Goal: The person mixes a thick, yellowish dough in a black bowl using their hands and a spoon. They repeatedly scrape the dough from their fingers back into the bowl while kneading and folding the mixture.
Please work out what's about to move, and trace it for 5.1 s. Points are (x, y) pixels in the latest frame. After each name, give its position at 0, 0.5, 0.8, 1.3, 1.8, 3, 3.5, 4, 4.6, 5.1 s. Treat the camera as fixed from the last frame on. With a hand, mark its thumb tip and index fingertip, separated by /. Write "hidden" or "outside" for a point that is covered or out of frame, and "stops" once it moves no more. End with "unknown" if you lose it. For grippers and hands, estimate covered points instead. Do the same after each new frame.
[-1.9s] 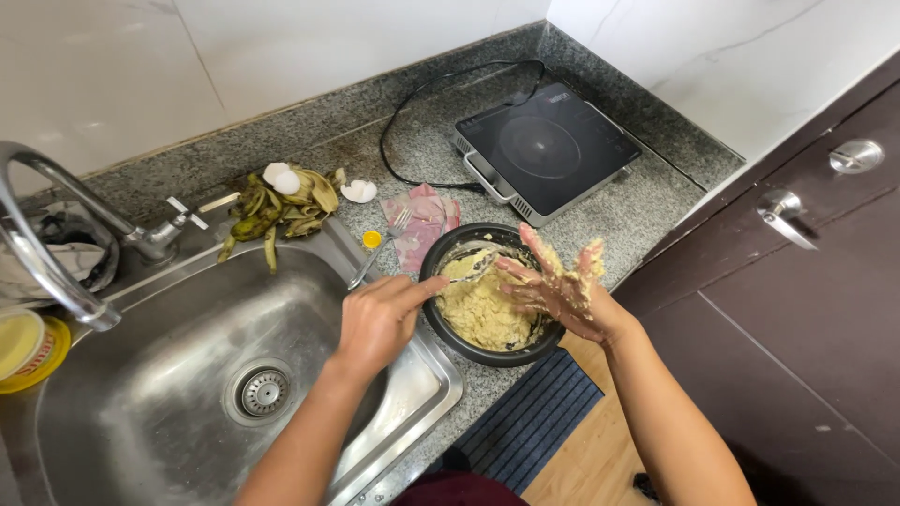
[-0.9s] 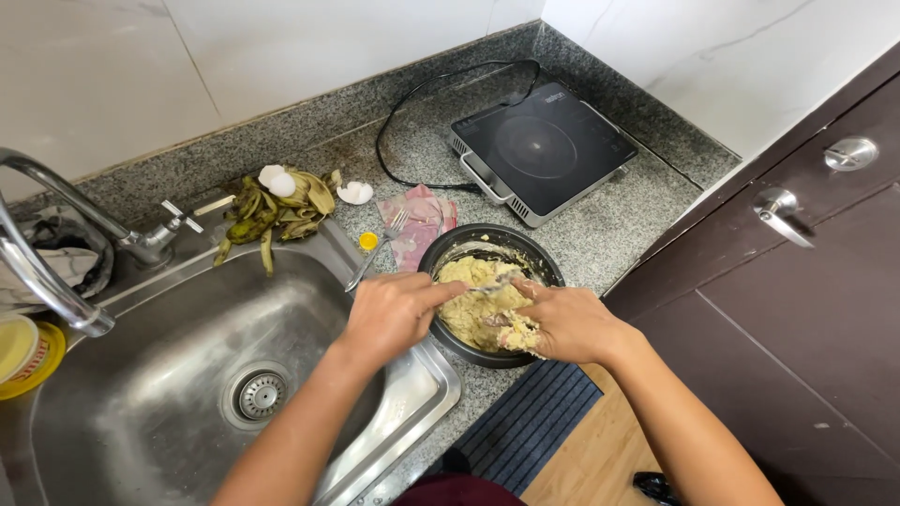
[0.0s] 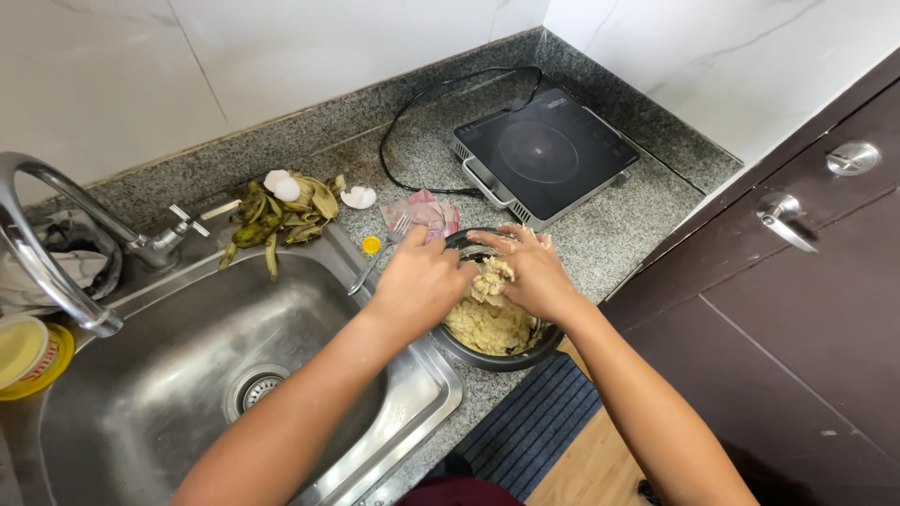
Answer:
metal spoon: (471, 263) (467, 261) (470, 273) (457, 270) (470, 278) (443, 258) (455, 258) (474, 290) (454, 279) (453, 265)
left hand: (463, 267)/(462, 272) (435, 279)/(454, 270) (432, 287)/(453, 272) (438, 285)/(444, 276) (455, 293)/(458, 283) (413, 282)/(427, 271) (416, 291)/(440, 265) (431, 285)/(455, 288) (418, 282)/(440, 278) (415, 284)/(428, 283)
right hand: (504, 281)/(482, 276) (511, 277)/(496, 264) (512, 275)/(498, 261) (504, 272)/(497, 247) (523, 279)/(518, 275) (500, 267)/(487, 243) (564, 244)/(486, 247) (576, 248)/(493, 254) (546, 264)/(495, 281) (498, 283)/(503, 252)

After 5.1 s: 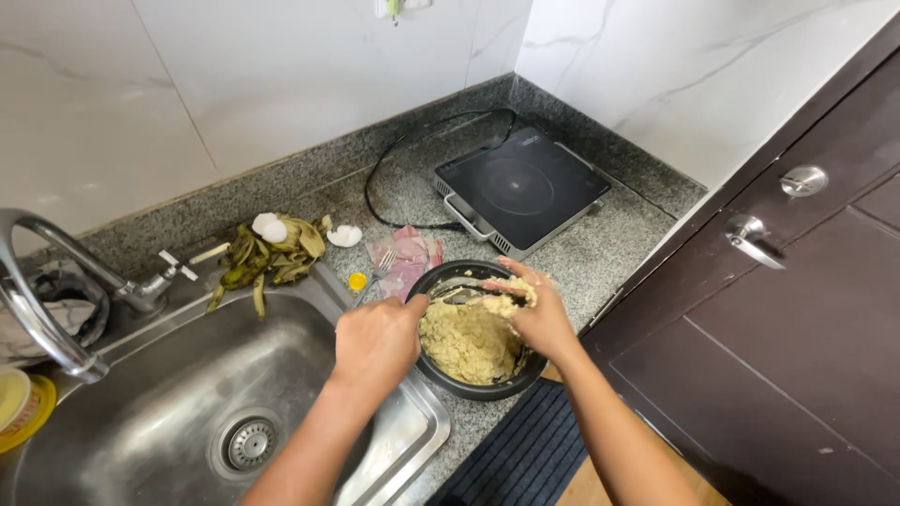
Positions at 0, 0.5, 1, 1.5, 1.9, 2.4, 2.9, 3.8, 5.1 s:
metal spoon: (440, 297) (432, 294) (458, 326) (436, 336) (470, 332) (456, 327) (443, 323) (459, 330) (457, 332)
left hand: (405, 316)/(418, 315) (402, 310)/(413, 303) (424, 344)/(444, 334) (413, 348)/(428, 343) (426, 350)/(451, 333) (425, 343)/(443, 337) (418, 340)/(429, 334) (422, 346)/(445, 339) (423, 330)/(441, 329)
right hand: (485, 312)/(488, 282) (490, 318)/(484, 284) (485, 319)/(495, 242) (497, 312)/(504, 238) (507, 315)/(521, 247) (482, 303)/(516, 246) (483, 307)/(511, 257) (497, 311)/(523, 240) (477, 309)/(514, 253)

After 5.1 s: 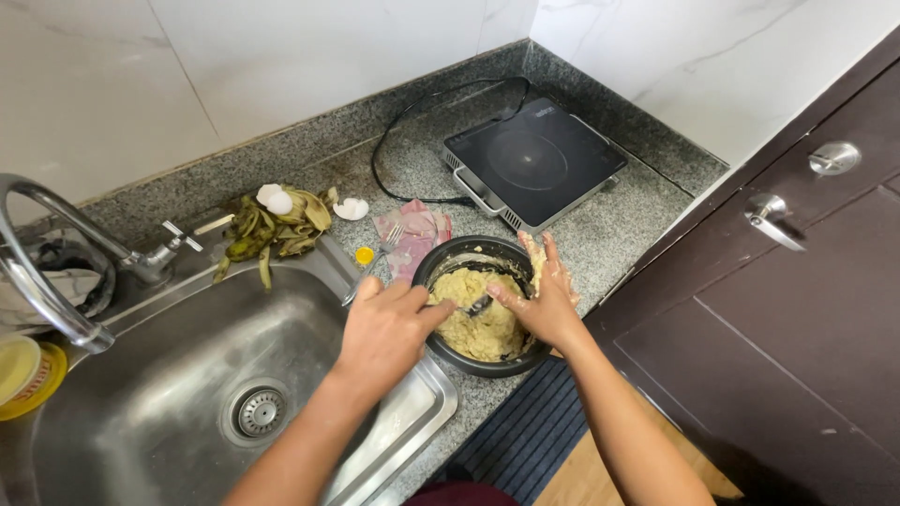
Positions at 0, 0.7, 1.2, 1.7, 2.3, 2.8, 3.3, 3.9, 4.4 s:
metal spoon: (464, 309) (455, 287) (463, 285) (457, 282) (447, 269) (462, 265) (466, 269) (426, 270) (479, 330)
left hand: (429, 307)/(447, 306) (428, 291)/(431, 297) (441, 281)/(441, 298) (419, 286)/(433, 291) (429, 284)/(429, 281) (441, 288)/(443, 282) (447, 289)/(446, 283) (405, 286)/(406, 280) (440, 348)/(460, 324)
right hand: (484, 285)/(524, 229) (470, 285)/(475, 280) (462, 289)/(467, 284) (482, 278)/(483, 270) (495, 247)/(497, 245) (478, 245)/(487, 244) (478, 255)/(479, 245) (479, 282)/(478, 258) (483, 271)/(513, 234)

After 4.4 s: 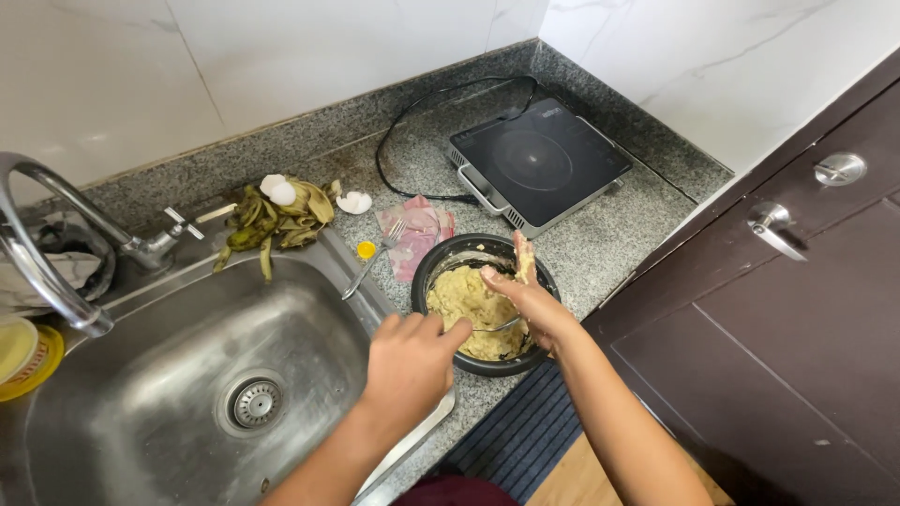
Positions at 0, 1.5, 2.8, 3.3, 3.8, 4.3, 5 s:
metal spoon: (481, 329) (468, 312) (460, 316) (460, 319) (448, 308) (455, 287) (438, 293)
left hand: (440, 345)/(462, 322) (432, 315)/(446, 312) (433, 317)/(438, 319) (434, 321)/(440, 321) (420, 317)/(427, 319) (433, 294)/(428, 306) (411, 305)/(410, 314)
right hand: (485, 269)/(516, 232) (493, 286)/(516, 265) (502, 305)/(505, 259) (510, 308)/(509, 263) (513, 311)/(504, 262) (472, 293)/(489, 248) (489, 301)/(509, 243)

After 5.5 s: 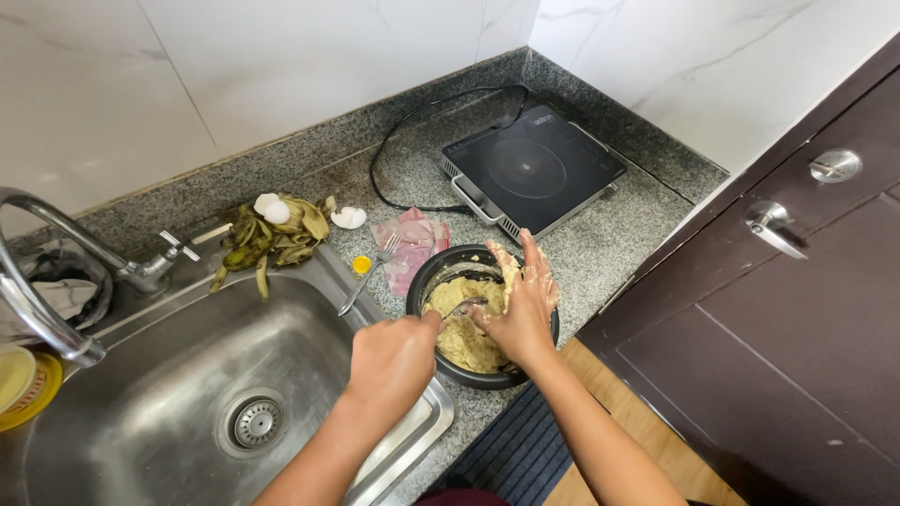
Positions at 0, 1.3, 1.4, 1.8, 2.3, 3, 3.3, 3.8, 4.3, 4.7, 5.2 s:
metal spoon: (450, 313) (440, 334) (437, 328) (421, 338) (431, 340) (473, 321) (437, 314) (441, 319) (448, 315) (462, 318) (476, 302)
left hand: (424, 329)/(429, 337) (422, 341)/(422, 345) (418, 338)/(420, 337) (395, 349)/(399, 342) (402, 354)/(408, 356) (435, 347)/(455, 328) (414, 344)/(424, 327) (415, 352)/(427, 332) (423, 349)/(435, 332) (432, 324)/(447, 320) (460, 284)/(456, 301)
right hand: (471, 313)/(496, 237) (489, 301)/(513, 247) (483, 306)/(508, 244) (499, 338)/(494, 284) (503, 345)/(501, 279) (495, 374)/(472, 287) (516, 340)/(477, 294) (541, 321)/(483, 287) (558, 291)/(492, 299) (522, 290)/(488, 284) (464, 304)/(461, 301)

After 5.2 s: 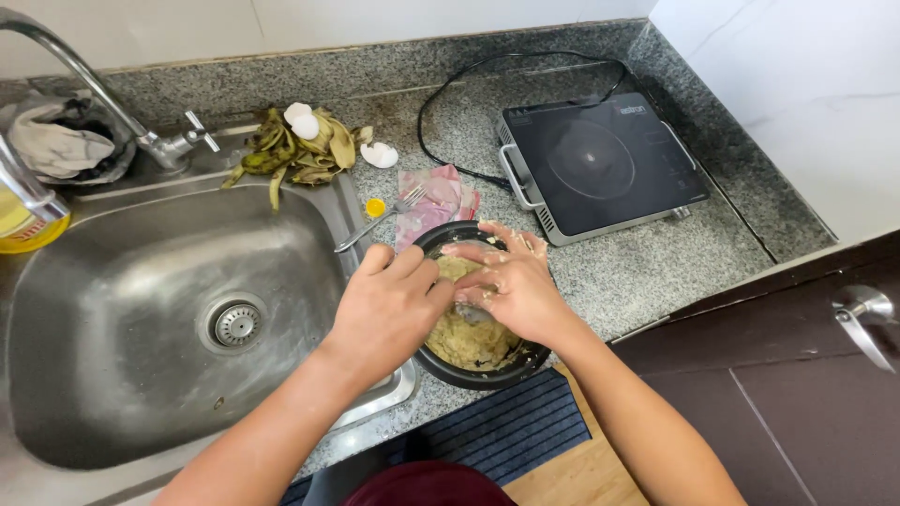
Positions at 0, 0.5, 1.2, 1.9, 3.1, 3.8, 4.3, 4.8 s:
metal spoon: (456, 304) (449, 282) (414, 272) (457, 301) (451, 327) (481, 313) (478, 306) (461, 292)
left hand: (444, 277)/(434, 294) (426, 271)/(424, 291) (381, 283)/(387, 289) (414, 328)/(432, 312) (412, 327)/(426, 337) (435, 345)/(457, 318) (432, 330)/(456, 320) (419, 316)/(441, 296)
right hand: (452, 298)/(452, 293) (472, 284)/(472, 279) (502, 250)/(467, 284) (606, 264)/(493, 276) (613, 267)/(520, 246) (611, 270)/(526, 237) (611, 281)/(510, 251) (603, 285)/(483, 268)

